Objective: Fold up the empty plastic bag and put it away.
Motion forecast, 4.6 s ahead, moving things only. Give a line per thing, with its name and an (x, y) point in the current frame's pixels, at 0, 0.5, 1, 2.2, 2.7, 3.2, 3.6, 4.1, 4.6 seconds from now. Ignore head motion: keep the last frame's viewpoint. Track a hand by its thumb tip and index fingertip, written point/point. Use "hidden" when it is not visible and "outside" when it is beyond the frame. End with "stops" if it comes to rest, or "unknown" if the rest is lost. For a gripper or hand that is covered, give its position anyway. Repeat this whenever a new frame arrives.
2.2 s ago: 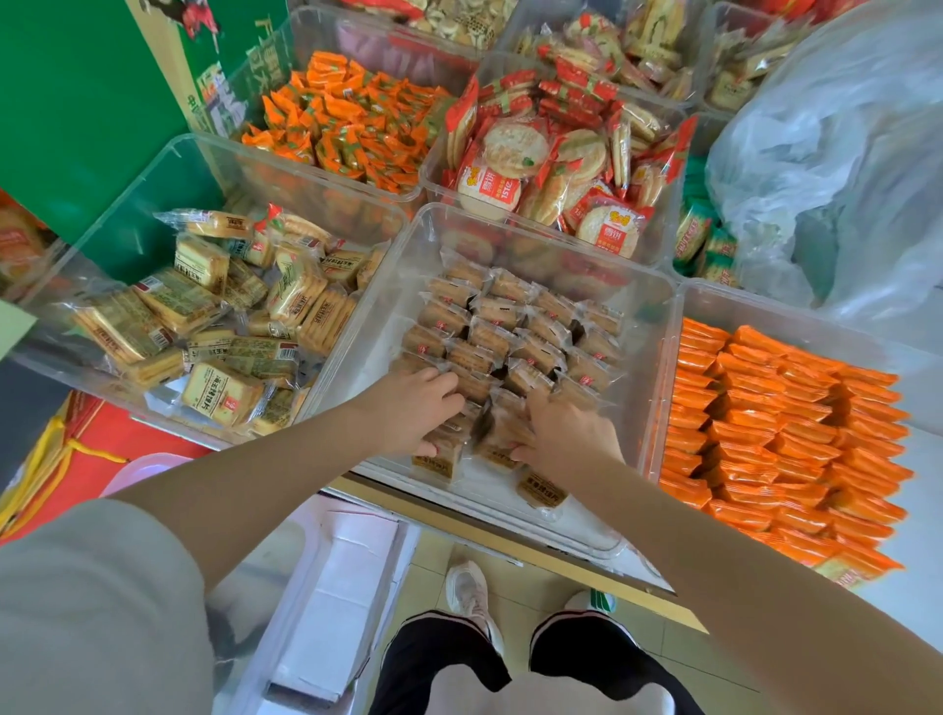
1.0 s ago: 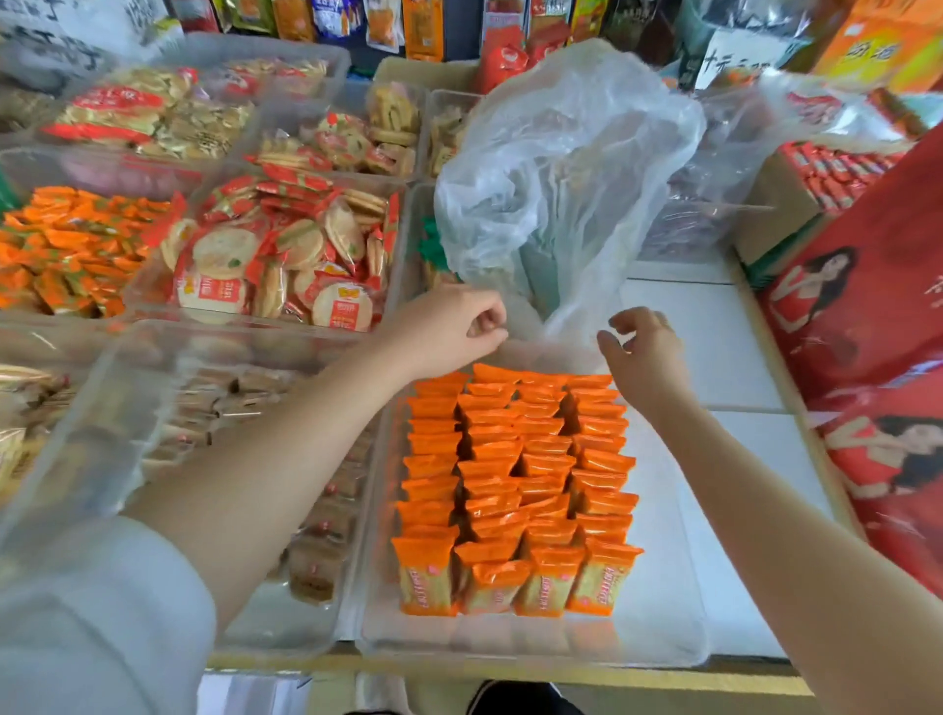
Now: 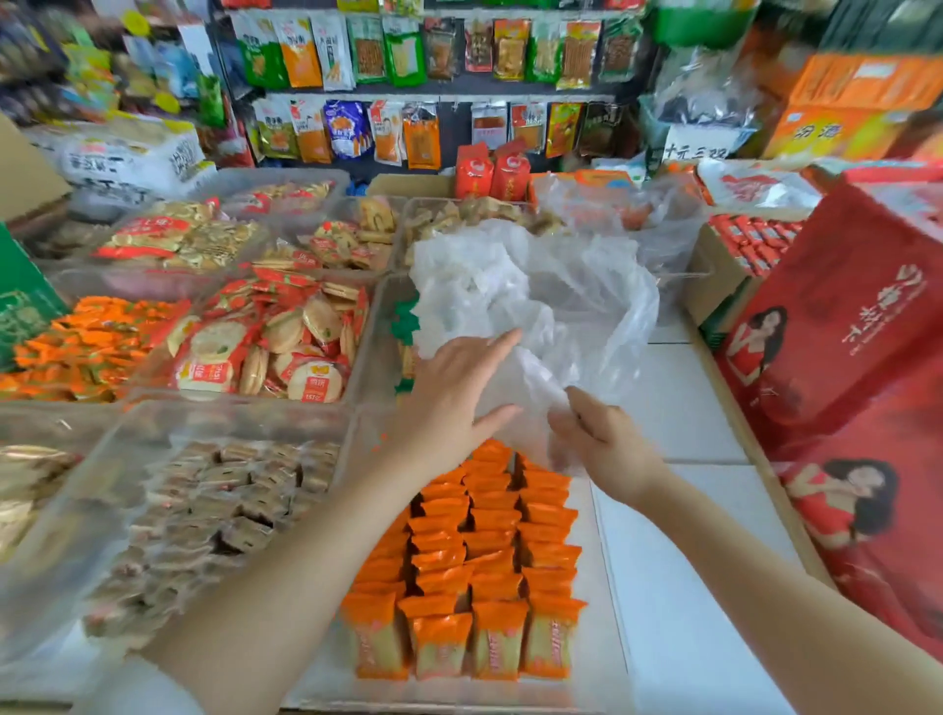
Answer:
large translucent plastic bag: (530, 317) (546, 479) (602, 515) outside outside outside outside outside outside
left hand: (517, 401)/(515, 330) outside/(412, 695) (462, 707)/(478, 705) outside outside outside outside outside outside
right hand: (549, 413)/(567, 435) outside outside outside outside outside outside outside outside

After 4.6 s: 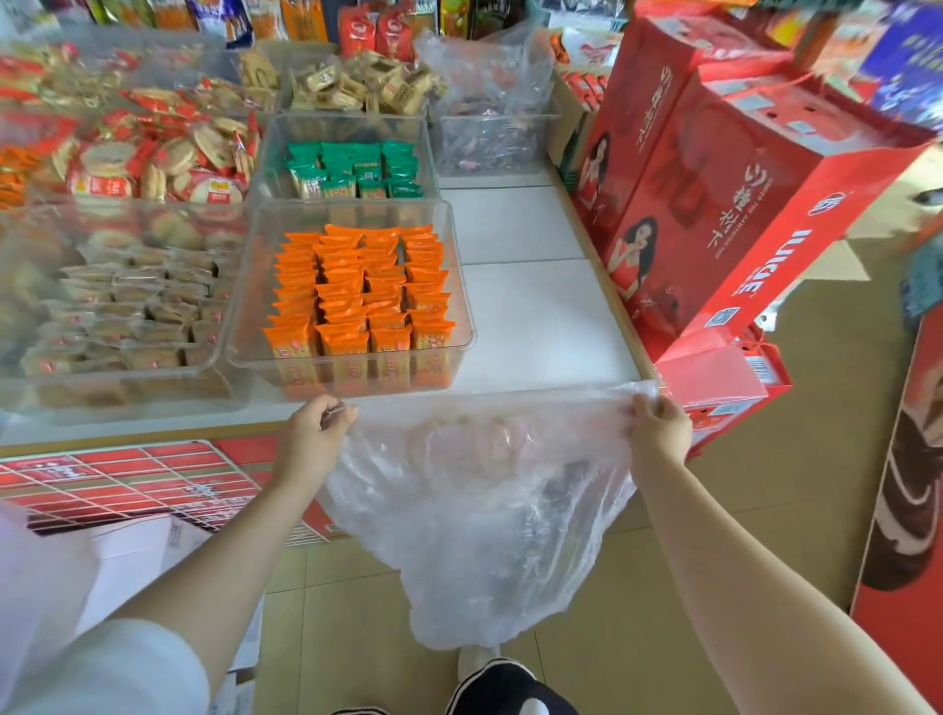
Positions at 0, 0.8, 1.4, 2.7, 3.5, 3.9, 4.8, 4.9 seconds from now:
large translucent plastic bag: (483, 501) (465, 485) (436, 502) (484, 513) (410, 500) (423, 515) (391, 566) (381, 571)
left hand: (353, 406)/(350, 416) (424, 432)/(400, 446) (403, 401)/(397, 418) (380, 503)/(383, 511) (254, 500)/(265, 479) (398, 497)/(396, 435) (319, 526)/(341, 485) (313, 547)/(343, 505)
right hand: (645, 395)/(636, 409) (572, 343)/(564, 364) (576, 330)/(566, 341) (592, 383)/(582, 378) (533, 432)/(520, 431) (502, 475)/(492, 468) (494, 487)/(487, 491) (518, 507)/(524, 497)

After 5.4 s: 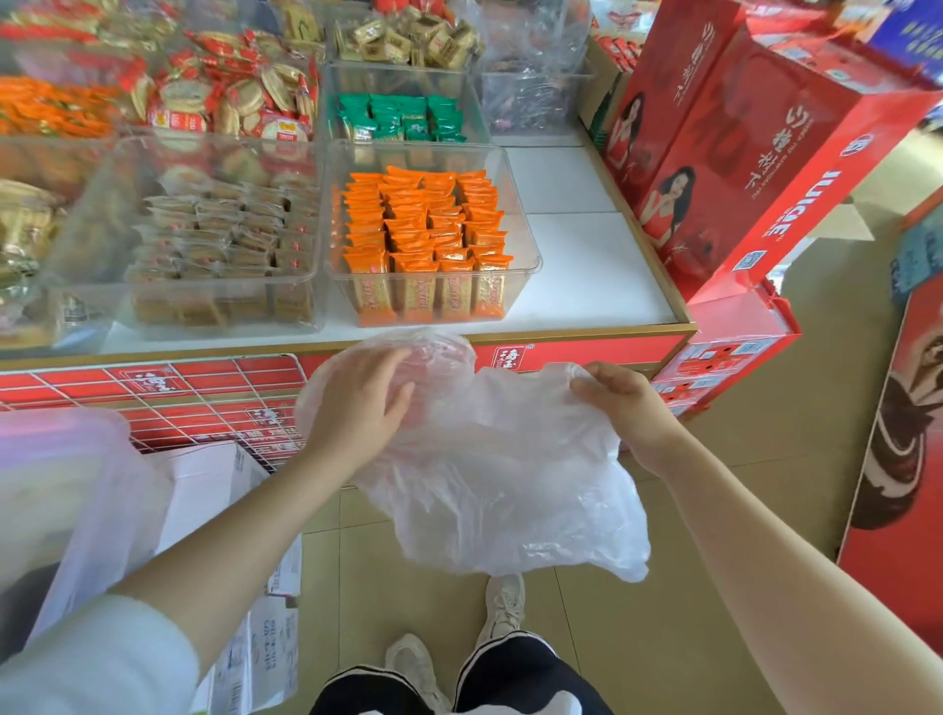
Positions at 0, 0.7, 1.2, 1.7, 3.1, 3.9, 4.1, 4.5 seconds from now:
large translucent plastic bag: (486, 457) (494, 443) (505, 443) (597, 385) (586, 295) (566, 283) (578, 299) (612, 295)
left hand: (412, 384)/(402, 354) (329, 347)/(358, 348) (366, 387)/(326, 374) (545, 329)/(534, 322) (634, 261)/(633, 254) (684, 346)/(664, 309) (678, 368)/(669, 306) (688, 364)/(679, 298)
right hand: (571, 375)/(568, 392) (652, 388)/(649, 399) (621, 357)/(616, 354) (746, 249)/(741, 257) (622, 313)/(615, 308) (701, 367)/(683, 367) (724, 381)/(731, 395) (764, 348)/(764, 330)

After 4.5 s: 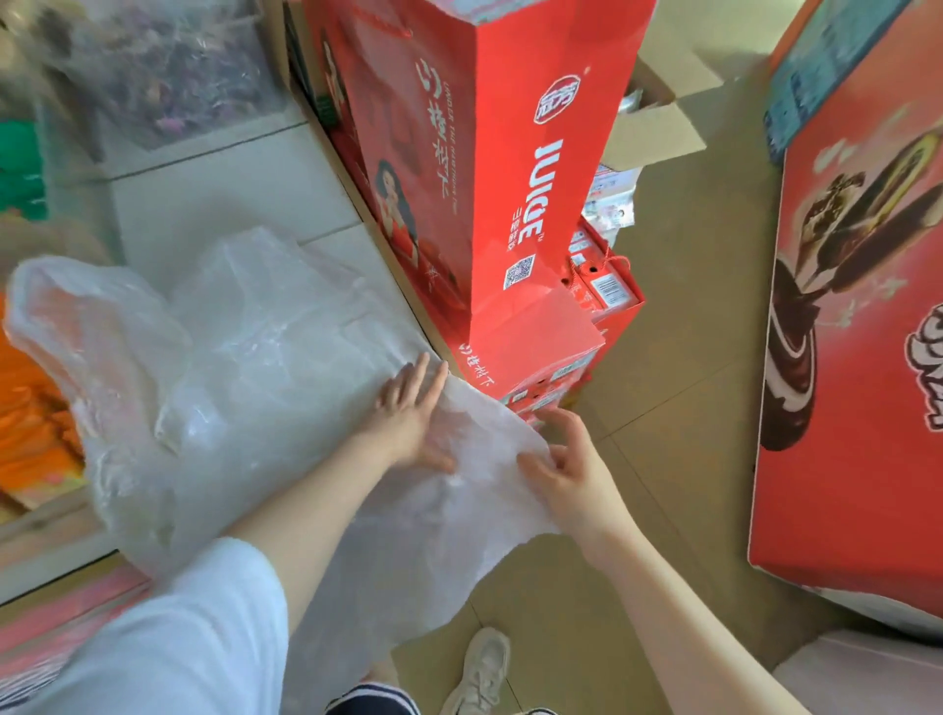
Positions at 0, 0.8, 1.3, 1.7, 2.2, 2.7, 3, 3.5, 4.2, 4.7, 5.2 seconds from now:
large translucent plastic bag: (295, 435) (270, 359) (278, 412) (361, 560) (433, 568) (359, 392) (274, 320) (309, 331) (233, 243) (280, 350) (300, 351)
left hand: (465, 463)/(440, 357) (280, 217)/(280, 231) (329, 297)/(319, 272) (237, 414)/(264, 420) (193, 485)/(211, 477) (84, 294)/(94, 293) (99, 227)/(119, 241) (212, 299)/(156, 307) (138, 261)/(222, 266) (222, 340)/(142, 338) (304, 358)/(267, 294)
right hand: (526, 457)/(522, 426) (317, 254)/(343, 263) (303, 286)/(342, 278) (543, 471)/(531, 441) (562, 331)/(562, 329) (366, 186)/(398, 189) (269, 139)/(276, 146) (355, 286)/(387, 236) (236, 292)/(214, 172) (346, 360)/(398, 285) (471, 329)/(458, 310)

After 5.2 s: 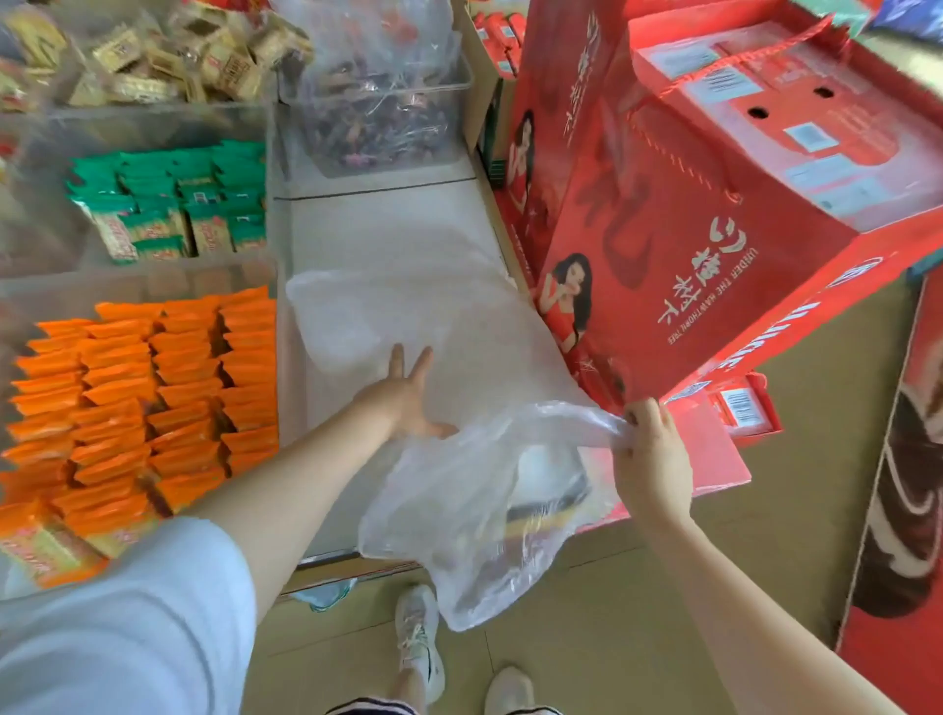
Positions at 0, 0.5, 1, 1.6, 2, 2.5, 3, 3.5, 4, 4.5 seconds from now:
large translucent plastic bag: (449, 420) (449, 415) (446, 391) (474, 421) (472, 420) (482, 427) (474, 427) (470, 436) (456, 436) (456, 450)
left hand: (448, 424)/(422, 349) (556, 402)/(545, 328) (486, 286)/(485, 298) (505, 348)/(498, 362) (522, 368)/(518, 355) (502, 387)/(493, 360) (558, 420)/(580, 416) (536, 473)/(506, 404) (521, 593)/(494, 468) (405, 400)/(355, 374)
right hand: (636, 448)/(625, 424) (579, 392)/(592, 370) (511, 435)/(530, 420) (529, 489)/(537, 493) (572, 456)/(574, 404) (644, 465)/(650, 435) (613, 466)/(644, 420) (690, 594)/(665, 561) (616, 547)/(624, 489) (512, 411)/(510, 370)

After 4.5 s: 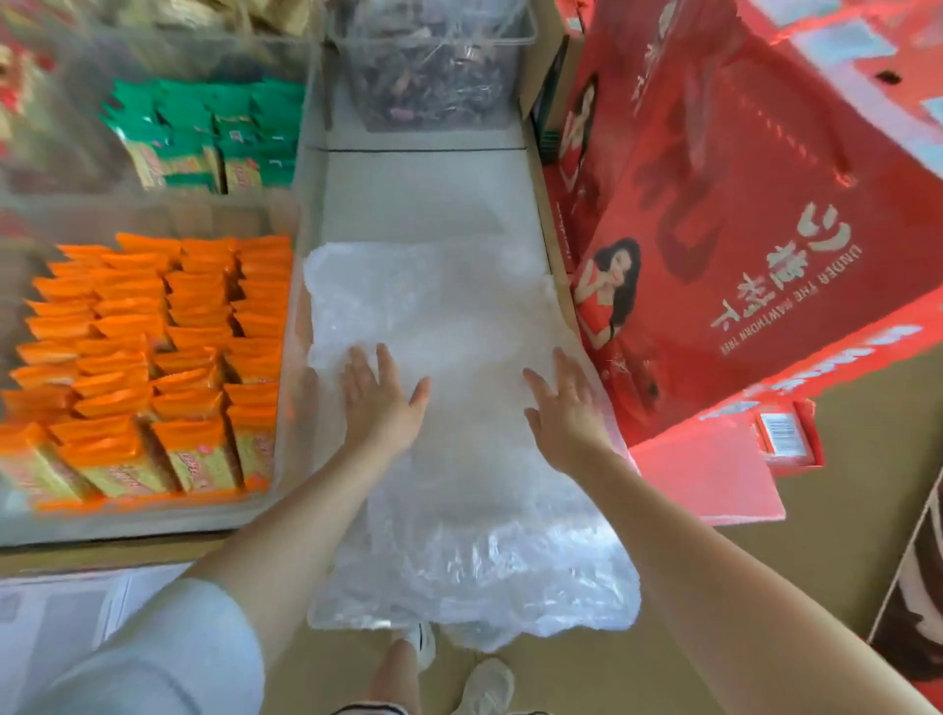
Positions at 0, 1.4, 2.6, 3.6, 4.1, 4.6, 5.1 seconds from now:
large translucent plastic bag: (464, 435) (455, 305) (478, 307) (478, 375) (481, 396) (492, 389) (454, 396)
left hand: (418, 375)/(370, 341) (470, 338)/(438, 259) (472, 434)/(480, 359) (511, 457)/(500, 390) (468, 406)/(445, 363) (494, 421)/(478, 360) (468, 436)/(427, 371)
right hand: (530, 403)/(534, 359) (502, 337)/(515, 286) (596, 418)/(575, 375) (570, 347)/(579, 371) (576, 368)/(602, 352) (498, 374)/(501, 327) (495, 394)/(500, 339)

